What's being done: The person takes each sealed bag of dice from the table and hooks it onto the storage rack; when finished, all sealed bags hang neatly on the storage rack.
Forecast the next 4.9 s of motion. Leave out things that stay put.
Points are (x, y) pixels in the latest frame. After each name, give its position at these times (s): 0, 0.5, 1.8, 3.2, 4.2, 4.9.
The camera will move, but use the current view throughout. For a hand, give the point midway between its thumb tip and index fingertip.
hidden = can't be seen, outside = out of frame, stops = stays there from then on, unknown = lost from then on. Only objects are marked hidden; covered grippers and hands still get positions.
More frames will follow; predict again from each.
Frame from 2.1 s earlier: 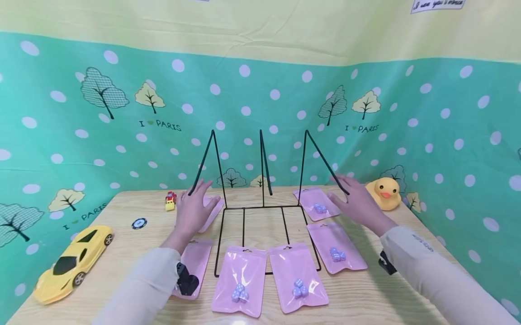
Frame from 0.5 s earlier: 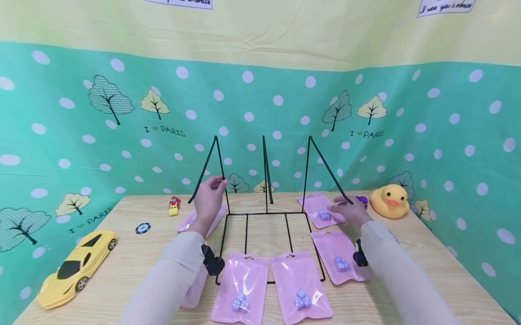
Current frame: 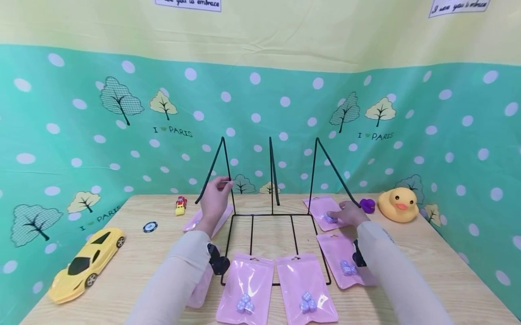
pink bag of dice: (325, 213) (327, 211) (335, 203) (357, 243) (355, 229) (338, 210)
right hand: (335, 210) (334, 214) (341, 203) (374, 243) (370, 235) (350, 209)

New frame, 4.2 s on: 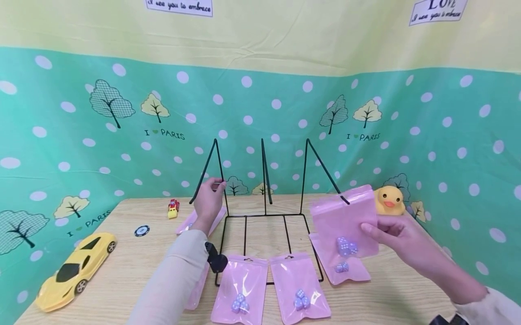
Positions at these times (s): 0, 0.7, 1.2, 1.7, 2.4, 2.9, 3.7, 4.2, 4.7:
pink bag of dice: (345, 226) (328, 208) (321, 192) (313, 181) (310, 172) (310, 169) stops
pink bag of dice: (343, 266) (343, 266) (343, 266) (343, 266) (343, 266) (343, 266) (343, 266) (337, 257) (339, 256)
right hand: (359, 231) (340, 207) (330, 193) (323, 182) (318, 170) (318, 171) (332, 235) (335, 243) (339, 247)

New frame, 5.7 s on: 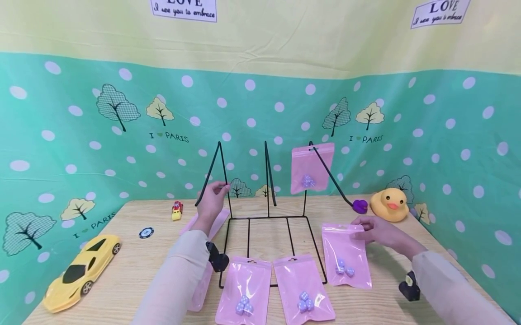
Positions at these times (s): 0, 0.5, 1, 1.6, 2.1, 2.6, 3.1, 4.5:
pink bag of dice: (346, 255) (347, 254) (351, 241) (349, 242) (350, 238) (344, 232) (332, 207) (313, 174)
right hand: (351, 236) (354, 232) (360, 227) (364, 227) (369, 215) (358, 208) (345, 189) (325, 155)

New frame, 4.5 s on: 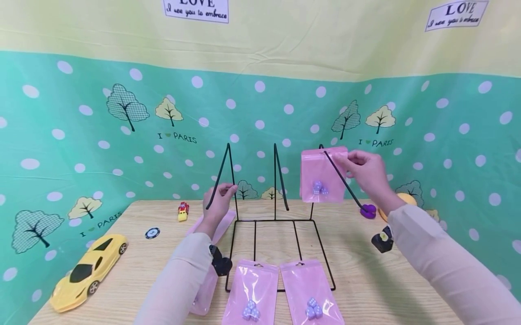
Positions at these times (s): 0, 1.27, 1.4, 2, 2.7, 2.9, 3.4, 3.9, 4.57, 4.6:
pink bag of dice: (311, 295) (311, 295) (311, 295) (311, 295) (311, 295) (313, 295) (306, 291) (307, 287) (307, 261) (307, 262)
right hand: (336, 159) (352, 195) (349, 210) (324, 256) (307, 272) (309, 274) (315, 277) (315, 266) (317, 243) (317, 243)

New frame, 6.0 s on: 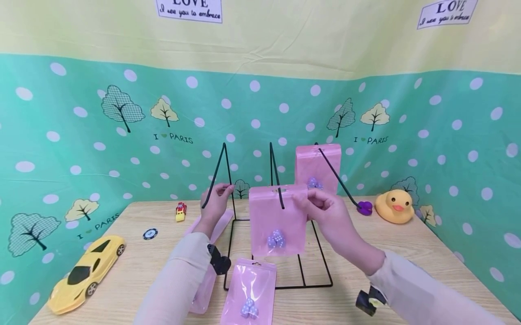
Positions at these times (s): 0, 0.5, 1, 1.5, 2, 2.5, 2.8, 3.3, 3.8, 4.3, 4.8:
pink bag of dice: (278, 221) (273, 200) (271, 186) (270, 176) (269, 171) stops
right hand: (293, 202) (286, 182) (283, 170) (282, 162) (281, 157) (283, 160) (290, 166) (292, 199) (279, 246) (266, 273) (264, 276)

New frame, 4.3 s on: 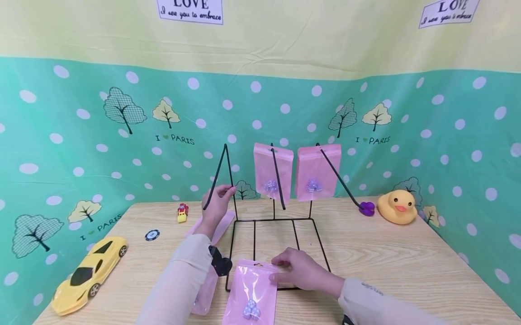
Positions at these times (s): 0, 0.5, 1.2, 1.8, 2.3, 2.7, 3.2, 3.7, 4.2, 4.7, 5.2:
pink bag of dice: (252, 294) (252, 293) (253, 292) (257, 288) (277, 269) (284, 256) (283, 245) (280, 231) (276, 210) (273, 194) (272, 185)
right hand: (267, 275) (265, 277) (270, 280) (271, 271) (286, 257) (299, 240) (305, 224) (299, 211) (293, 191) (288, 176) (286, 169)

